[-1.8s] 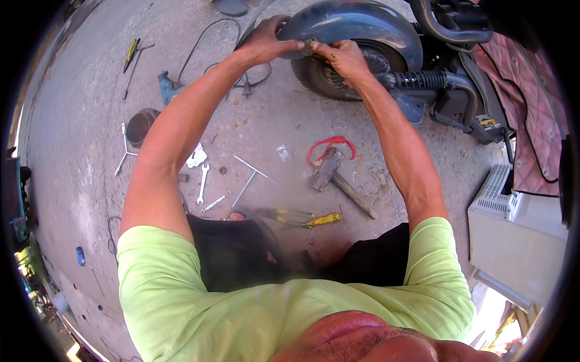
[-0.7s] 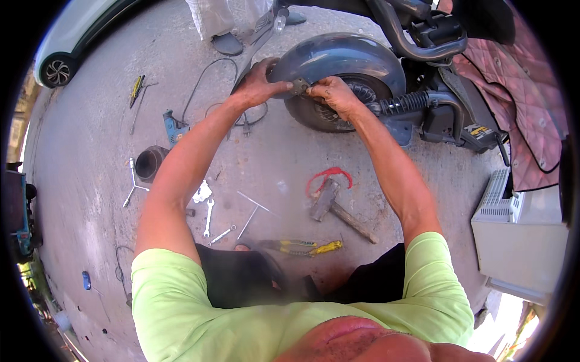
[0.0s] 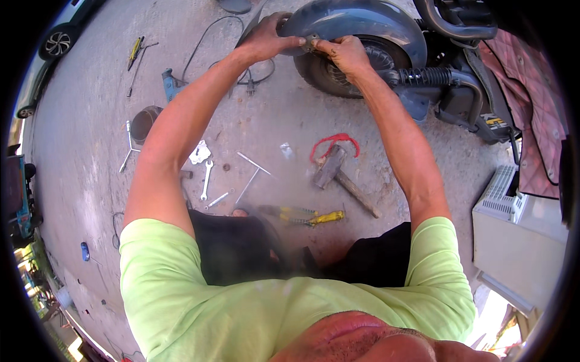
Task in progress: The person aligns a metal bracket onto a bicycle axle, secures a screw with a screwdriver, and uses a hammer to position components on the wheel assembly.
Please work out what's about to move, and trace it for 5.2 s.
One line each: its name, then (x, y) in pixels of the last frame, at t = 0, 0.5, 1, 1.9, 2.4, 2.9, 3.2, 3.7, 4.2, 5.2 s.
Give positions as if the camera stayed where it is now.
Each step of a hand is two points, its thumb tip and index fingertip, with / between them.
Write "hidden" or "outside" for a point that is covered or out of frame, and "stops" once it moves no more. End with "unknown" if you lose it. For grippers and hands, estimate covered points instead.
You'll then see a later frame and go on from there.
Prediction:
small metal bracket plate: (310, 43) hidden hidden (342, 34) (328, 38) (317, 42) (314, 43) (324, 39) (330, 36) (345, 33)
left hand: (301, 43)/(288, 16) (304, 37)/(284, 13) (242, 127)/(240, 109) (197, 235)/(197, 234) (181, 222)/(181, 221) (188, 183)/(188, 178) (195, 155)/(194, 149) (197, 152)/(196, 148) (168, 161)/(168, 158) (175, 204)/(174, 198)
right hand: (313, 42)/(317, 47) (318, 34)/(329, 46) (327, 33)/(330, 39) (352, 33)/(351, 32) (334, 35)/(336, 37) (321, 41)/(325, 47) (320, 42)/(323, 49) (337, 37)/(337, 41) (338, 33)/(338, 35) (355, 33)/(353, 32)

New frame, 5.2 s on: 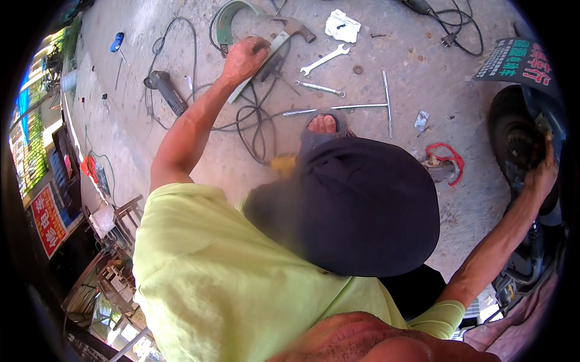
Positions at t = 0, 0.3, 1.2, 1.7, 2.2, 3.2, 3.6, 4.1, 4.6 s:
small metal bracket plate: (543, 124) (536, 116) (534, 108) (531, 103) stops
black T-handle screwdriver: (272, 69) (273, 75) (462, 99) (525, 131) (530, 130) (543, 119) (529, 146) (544, 107) (523, 137)
left hand: (264, 52)/(265, 45) (269, 81)/(276, 71) (461, 75)/(460, 69) (517, 127)/(533, 122) (523, 123)/(538, 121) (535, 127)/(539, 120) (518, 125)/(537, 129) (536, 123)/(540, 113) (513, 107)/(534, 120)
right hand: (548, 138)/(545, 131) (543, 129)/(540, 125) (539, 115)/(532, 113) (535, 112)/(529, 110) stops

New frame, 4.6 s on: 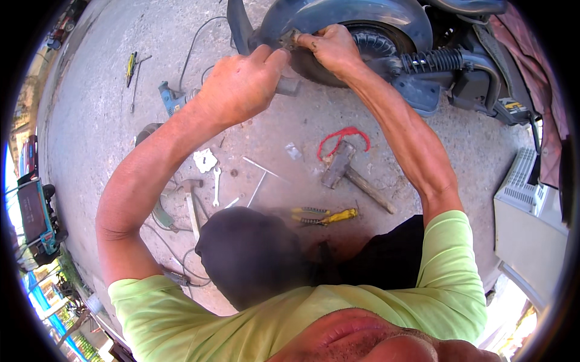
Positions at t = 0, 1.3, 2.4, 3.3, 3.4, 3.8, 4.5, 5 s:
black T-handle screwdriver: (282, 83) (263, 64) (260, 78) (242, 81) (241, 81) (272, 97) (241, 73) (261, 82)
left hand: (265, 81)/(283, 54) (278, 68)/(279, 52) (267, 77)/(267, 60) (269, 73)/(271, 61) (268, 74)/(269, 61) (263, 92)/(274, 67) (266, 73)/(265, 57) (265, 79)/(267, 58)
right hand: (298, 39)/(308, 45) (296, 38)/(303, 42) (298, 36)/(304, 42) (300, 36)/(302, 39) (300, 36)/(307, 43) (299, 36)/(318, 50) (300, 38)/(305, 43) (300, 35)/(317, 49)

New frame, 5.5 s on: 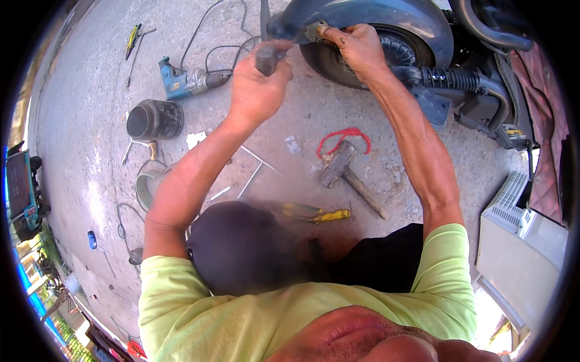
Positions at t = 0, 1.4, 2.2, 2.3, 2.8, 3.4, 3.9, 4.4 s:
small metal bracket plate: (315, 31) (308, 55) (308, 69) stops
black T-handle screwdriver: (267, 60) (261, 111) (275, 160) (276, 161) (273, 165) (275, 169) (273, 164) (273, 164)
left hand: (284, 62)/(286, 42) (277, 111)/(278, 96) (272, 165)/(279, 140) (272, 167)/(279, 142) (271, 171)/(276, 147) (275, 178)/(278, 150) (237, 191)/(235, 182) (167, 238)/(165, 238)
right hand: (323, 29)/(341, 48) (310, 57)/(320, 55) (310, 70)/(316, 58) (310, 67)/(316, 57) (340, 41)/(335, 34) (339, 39)/(333, 34) (359, 47)/(352, 42) (335, 80)/(330, 79)

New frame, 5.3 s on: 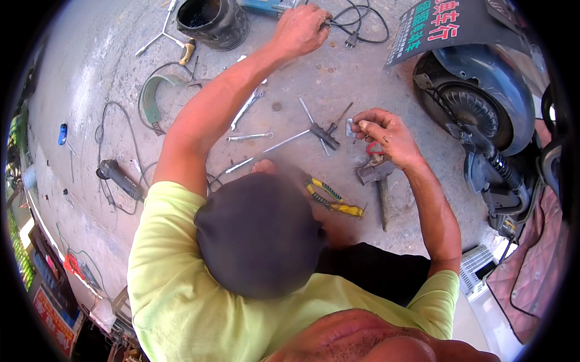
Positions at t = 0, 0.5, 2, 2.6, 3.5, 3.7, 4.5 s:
drill's black power cord with plug: (352, 40) (356, 44) (325, 181) (338, 171) (343, 177) (340, 181) (335, 182)
yellow extension socket: hidden hidden (239, 211) (231, 220) (237, 219) stops
left hand: (326, 29)/(325, 17) (353, 59)/(355, 52) (250, 221)/(241, 214) (233, 222)/(226, 218) (232, 229)/(226, 224) (231, 230)/(225, 225) (199, 216)/(196, 208)
right hand: (363, 124)/(356, 122) (368, 126)/(361, 123) (331, 192)/(326, 172) (341, 181)/(336, 163) (344, 186)/(339, 171) (339, 189)/(335, 172) (337, 191)/(332, 175)

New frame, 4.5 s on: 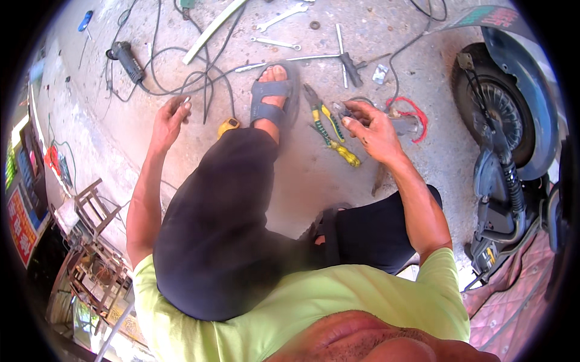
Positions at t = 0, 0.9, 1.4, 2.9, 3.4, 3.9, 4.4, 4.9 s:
drill's black power cord with plug: (346, 111) (359, 114) (382, 125) (382, 117) (394, 109) (417, 117) (391, 110) (391, 109)
yellow extension socket: (228, 128) (228, 128) (228, 128) (218, 126) (220, 136) (194, 125) (192, 138) (158, 89)
angle grinder's black power cord: (198, 80) (193, 86) (187, 85) (187, 90) stops
left hand: (191, 105)/(191, 100) (198, 106)/(193, 105) (197, 104)/(189, 96) (226, 123)/(212, 119) (224, 125)/(210, 125) (202, 116)/(186, 115) (195, 135)/(183, 135) (143, 81)/(158, 79)
right hand: (345, 120)/(344, 106) (356, 117)/(357, 105) (377, 126)/(380, 113) (381, 123)/(383, 110) (395, 116)/(396, 102) (415, 119)/(416, 108) (387, 111)/(393, 99) (388, 109)/(393, 97)

